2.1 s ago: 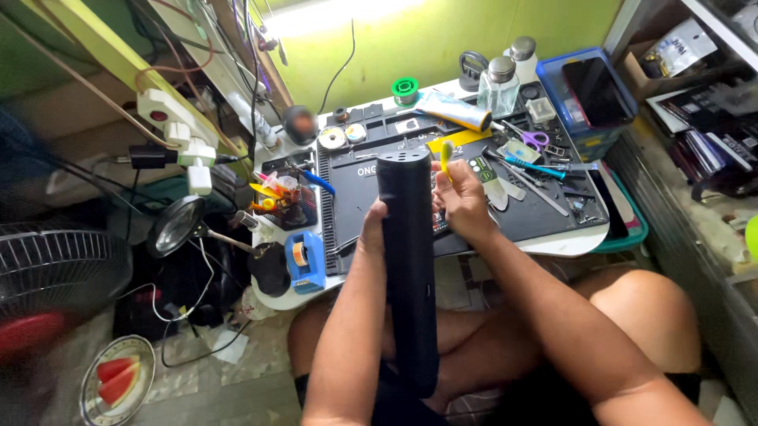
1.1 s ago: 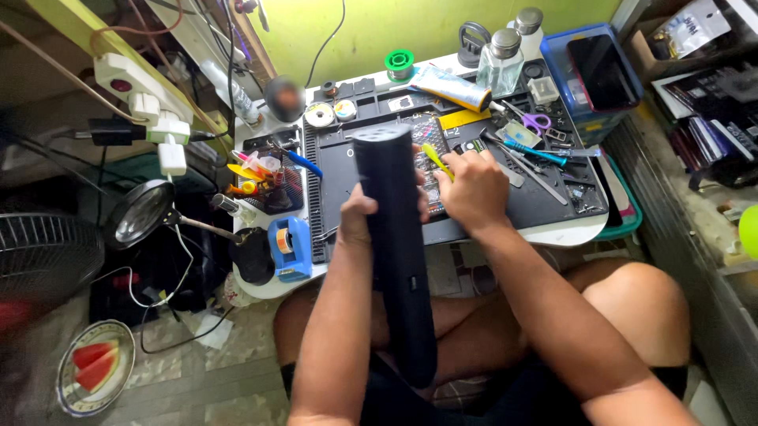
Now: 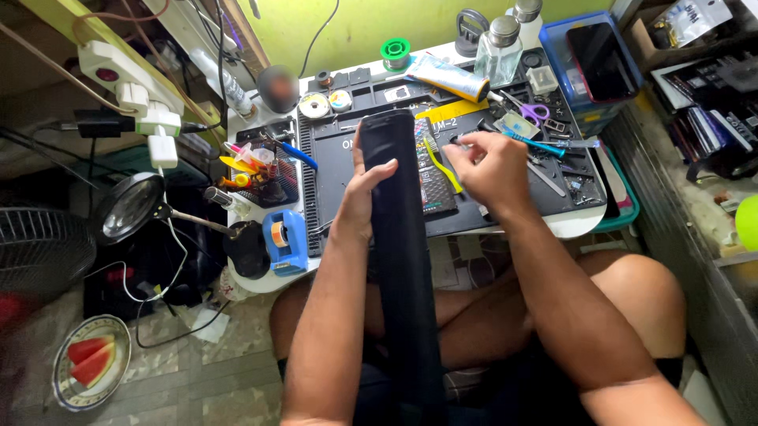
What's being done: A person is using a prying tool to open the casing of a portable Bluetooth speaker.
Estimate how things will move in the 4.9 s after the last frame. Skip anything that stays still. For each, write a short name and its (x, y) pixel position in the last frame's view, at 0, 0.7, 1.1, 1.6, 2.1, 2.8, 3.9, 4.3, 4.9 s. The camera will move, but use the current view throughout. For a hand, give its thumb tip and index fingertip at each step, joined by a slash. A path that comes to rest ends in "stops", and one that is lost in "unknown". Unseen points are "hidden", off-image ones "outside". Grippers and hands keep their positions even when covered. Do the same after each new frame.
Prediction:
long black Bluetooth speaker: (403, 266) (420, 250) (421, 252) (425, 251) (428, 254) (424, 252) (394, 249) (417, 238) (419, 176)
left hand: (391, 163)/(365, 123) (378, 150)/(382, 124) (378, 147)/(389, 133) (380, 140)/(395, 137) (387, 136)/(402, 126) (407, 155)/(398, 131) (331, 184)/(332, 138) (359, 142)/(358, 112) (299, 123)/(328, 95)
right hand: (447, 151)/(457, 144) (406, 245)/(396, 172) (451, 140)/(433, 116) (440, 124)/(435, 127) (423, 144)/(424, 135) (459, 118)/(431, 101) (414, 265)/(382, 238) (416, 194)/(399, 185) (444, 160)/(423, 140)

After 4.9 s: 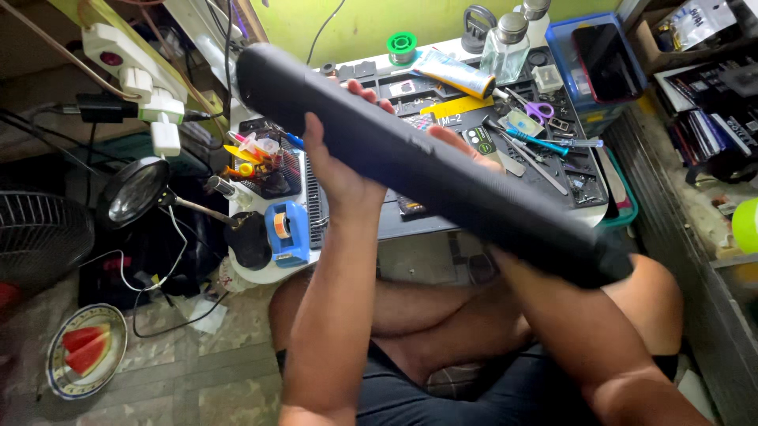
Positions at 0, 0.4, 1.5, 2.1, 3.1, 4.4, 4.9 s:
long black Bluetooth speaker: (426, 168) (449, 123) (413, 227) (417, 233) (415, 229) (412, 233) (411, 235)
left hand: (310, 109)/(339, 82) (346, 132)/(360, 100) (437, 185)/(390, 98) (397, 152)/(377, 111) (398, 150)/(410, 160) (408, 157)/(400, 159) (396, 154)/(395, 158)
right hand: (451, 154)/(430, 133) (538, 123)/(478, 86) (444, 209)/(416, 198) (429, 149)/(436, 139) (416, 161)/(432, 162) (428, 163)/(445, 153) (428, 162)/(445, 157)

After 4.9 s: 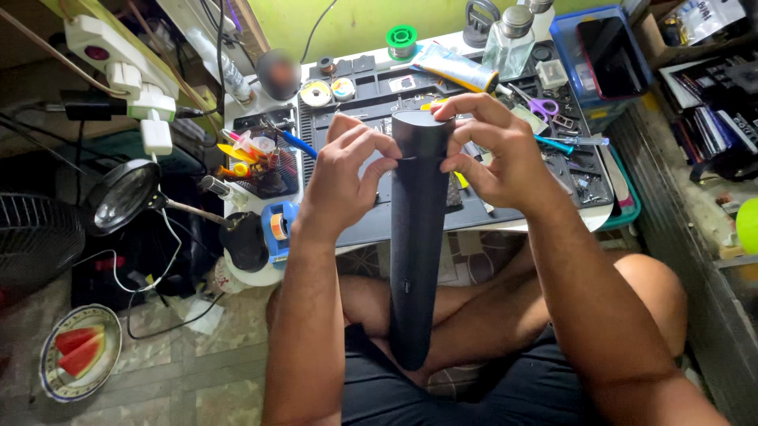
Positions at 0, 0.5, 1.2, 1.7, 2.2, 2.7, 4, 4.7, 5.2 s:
long black Bluetooth speaker: (416, 239) (416, 240) (419, 245) (421, 247) (419, 253) (423, 254) (426, 256) (433, 260) (426, 260)
left hand: (400, 155)/(399, 159) (391, 140)/(400, 155) (389, 143)/(409, 159) (396, 143)/(406, 159) (392, 152)/(400, 143) (388, 150)/(406, 149) (433, 173)/(414, 127) (449, 179)/(393, 131) (443, 176)/(407, 136)
right hand: (434, 163)/(451, 158) (433, 157)/(454, 154) (447, 149)/(462, 153) (451, 183)/(456, 127) (471, 173)/(461, 154) (475, 155)/(466, 154) (446, 147)/(447, 158) (449, 161)/(461, 165) (440, 167)/(444, 155)

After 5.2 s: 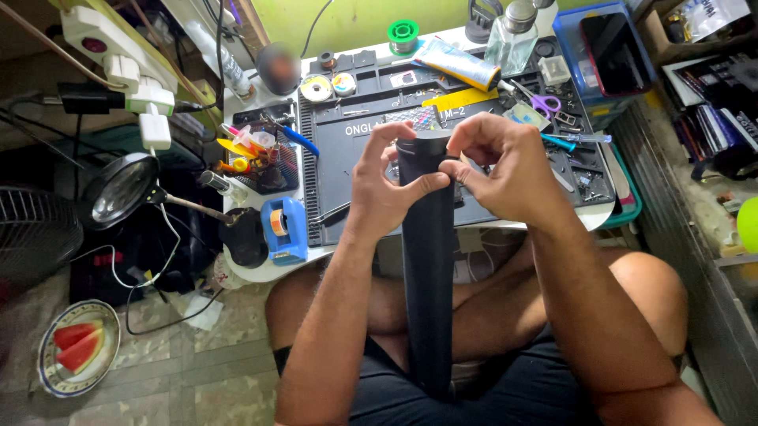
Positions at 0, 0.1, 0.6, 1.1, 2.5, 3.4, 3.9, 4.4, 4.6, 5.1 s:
left hand: (445, 176)/(409, 134) (450, 180)/(419, 134) (456, 183)/(434, 146) (439, 164)/(435, 155) (419, 162)/(405, 161) (416, 155)/(405, 153) (401, 153)/(398, 150) (385, 152)/(388, 161) (382, 150)/(392, 156) (391, 162)/(400, 147)
right hand: (443, 167)/(446, 154) (440, 167)/(446, 152) (443, 153)/(448, 151) (433, 150)/(454, 152) (432, 169)/(433, 155) (428, 146)/(431, 127) (439, 148)/(435, 137) stops

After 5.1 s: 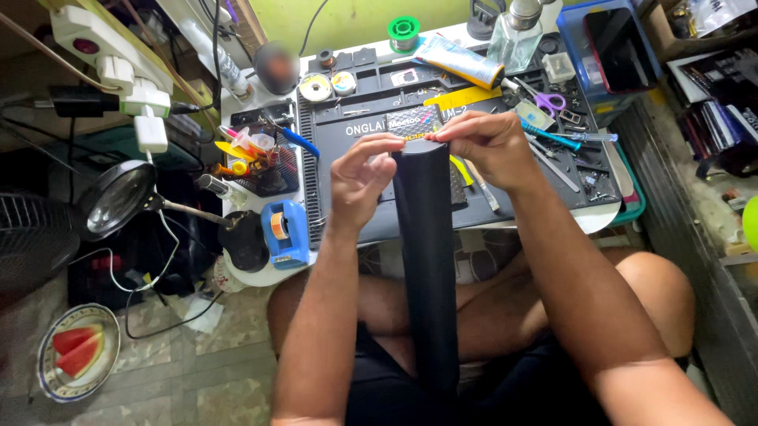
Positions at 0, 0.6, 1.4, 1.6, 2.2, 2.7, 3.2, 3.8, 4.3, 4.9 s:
left hand: (394, 160)/(402, 145) (389, 143)/(402, 151) (407, 180)/(420, 123) (416, 167)/(398, 120) (412, 154)/(409, 140) (405, 145)/(410, 149) (413, 142)/(419, 136) (428, 158)/(402, 138) (399, 195)/(387, 149) (422, 160)/(412, 145)
right hand: (441, 146)/(437, 139) (442, 144)/(440, 139) (448, 163)/(449, 146) (431, 161)/(437, 139) (422, 142)/(429, 149) (416, 146)/(416, 146) (419, 142)/(421, 138) (415, 142)/(418, 132) (443, 181)/(429, 138) (421, 164)/(424, 137)

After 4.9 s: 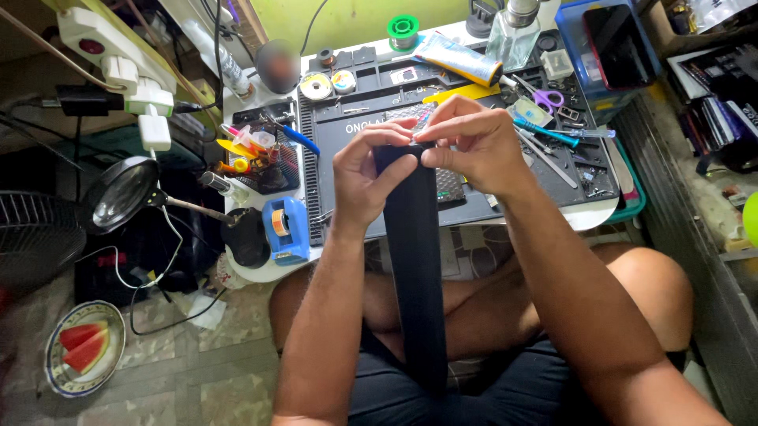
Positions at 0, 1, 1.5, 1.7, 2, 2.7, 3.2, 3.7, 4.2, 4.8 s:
long black Bluetooth speaker: (417, 260) (414, 258) (426, 268) (434, 262) (437, 257) (438, 257) (420, 287) (411, 295) (404, 284) (404, 285)
yellow-green toothbrush: (462, 178) (462, 178) (445, 135) (468, 105) (478, 110) (486, 122) (450, 133) (456, 144) (413, 164) (436, 151)
left hand: (418, 158)/(409, 143) (411, 178)/(401, 129) (437, 238)/(448, 202) (451, 223)/(435, 178) (454, 206)/(421, 138) (454, 197)/(393, 121) (450, 182)/(403, 136) (380, 161)/(395, 136) (373, 158)/(391, 144) (379, 162)/(397, 156)
right hand: (417, 162)/(420, 135) (481, 95)/(476, 86) (453, 142)/(442, 123) (475, 108)/(463, 92) (471, 111)/(465, 104) (470, 116)/(461, 118) (424, 129)/(424, 134) (431, 161)/(430, 130) (401, 166)/(400, 164) (434, 147)/(429, 156)

